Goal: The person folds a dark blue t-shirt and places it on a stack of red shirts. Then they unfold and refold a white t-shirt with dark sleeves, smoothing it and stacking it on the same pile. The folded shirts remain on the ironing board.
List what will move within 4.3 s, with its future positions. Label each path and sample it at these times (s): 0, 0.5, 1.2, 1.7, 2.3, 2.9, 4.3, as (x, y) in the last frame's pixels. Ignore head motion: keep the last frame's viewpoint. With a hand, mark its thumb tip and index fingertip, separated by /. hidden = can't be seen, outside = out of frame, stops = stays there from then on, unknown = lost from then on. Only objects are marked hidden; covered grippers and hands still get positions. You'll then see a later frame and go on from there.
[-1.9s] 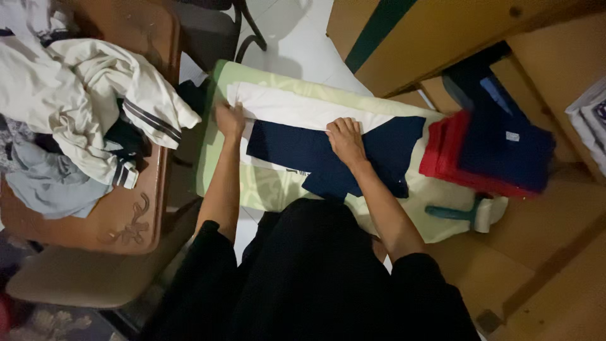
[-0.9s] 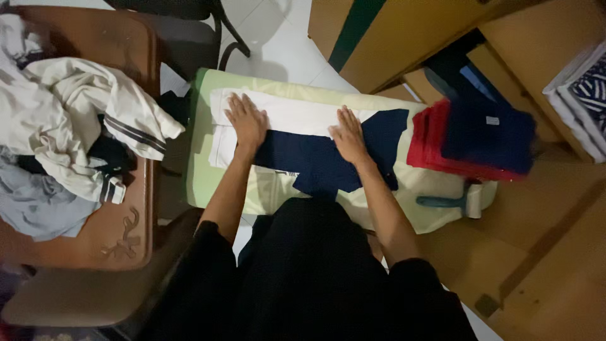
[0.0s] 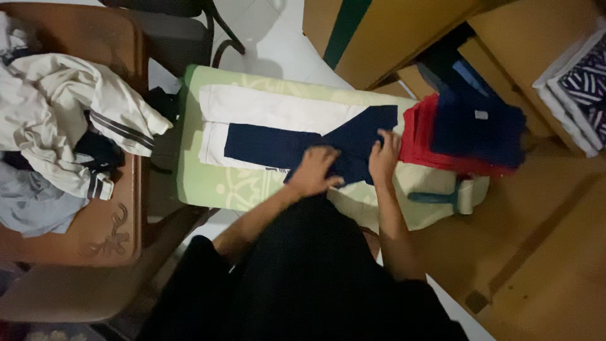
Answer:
left hand: (341, 182)/(338, 151) (328, 172)/(330, 162) (270, 128)/(264, 126) (270, 124)/(265, 124) (263, 123)/(256, 118) (261, 127)/(257, 111) (253, 131)/(250, 113)
right hand: (378, 143)/(380, 132) (390, 162)/(378, 150) (375, 122)/(378, 122) (325, 153)/(335, 141) (338, 166)/(336, 156) (374, 124)/(377, 124) (373, 125)/(378, 118)

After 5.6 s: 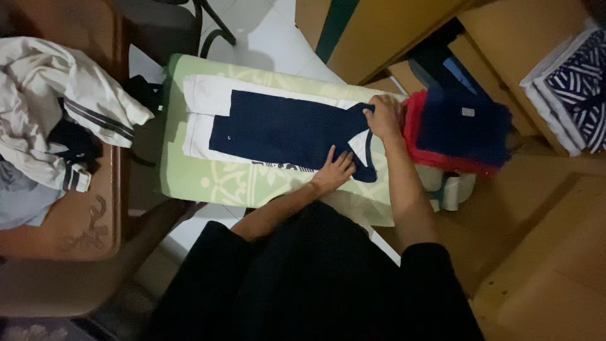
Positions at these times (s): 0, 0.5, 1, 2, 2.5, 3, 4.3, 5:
white t-shirt with navy sleeves: (284, 126) (285, 126) (280, 124) (225, 125) (221, 124) (218, 125) (221, 118) (221, 119)
left hand: (343, 178)/(352, 164) (347, 173)/(346, 165) (319, 155)/(318, 146) (209, 156)/(198, 139) (203, 151)/(200, 152) (186, 148)/(181, 147) (225, 96)/(206, 79) (215, 105)/(196, 90)
right hand: (365, 109)/(371, 103) (367, 102)/(370, 97) (355, 104)/(348, 99) (233, 87)/(233, 82) (223, 87)/(219, 75) (229, 94)/(210, 92) (252, 92)/(258, 83) (233, 121)/(239, 94)

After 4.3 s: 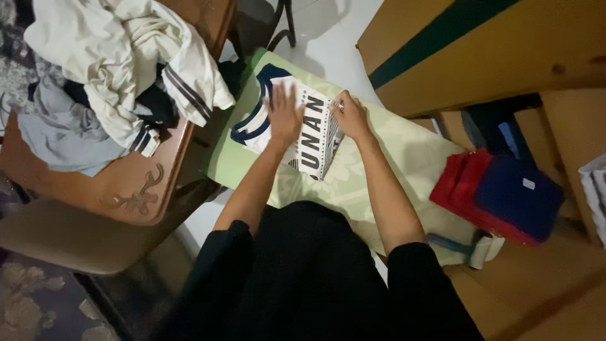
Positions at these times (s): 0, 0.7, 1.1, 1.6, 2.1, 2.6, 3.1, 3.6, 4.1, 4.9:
white t-shirt with navy sleeves: (293, 123) (291, 124) (293, 125) (290, 125) (304, 128) (320, 142) (320, 144) (341, 121) (355, 117) (346, 122)
left hand: (304, 104)/(291, 83) (288, 108)/(275, 89) (288, 111)/(274, 92) (273, 160)/(256, 157) (268, 138)/(268, 144) (291, 138)/(286, 139) (287, 140)/(285, 141) (302, 114)/(297, 117) (308, 131)/(308, 127) (309, 125)/(304, 123)
right hand: (331, 108)/(339, 101) (305, 130)/(320, 107) (309, 145)/(333, 120) (331, 120)/(354, 102) (349, 133)/(354, 126) (354, 158)/(353, 156) (352, 138)/(351, 135) (379, 126)/(378, 116) (381, 144)/(383, 132) (380, 126)/(385, 117)

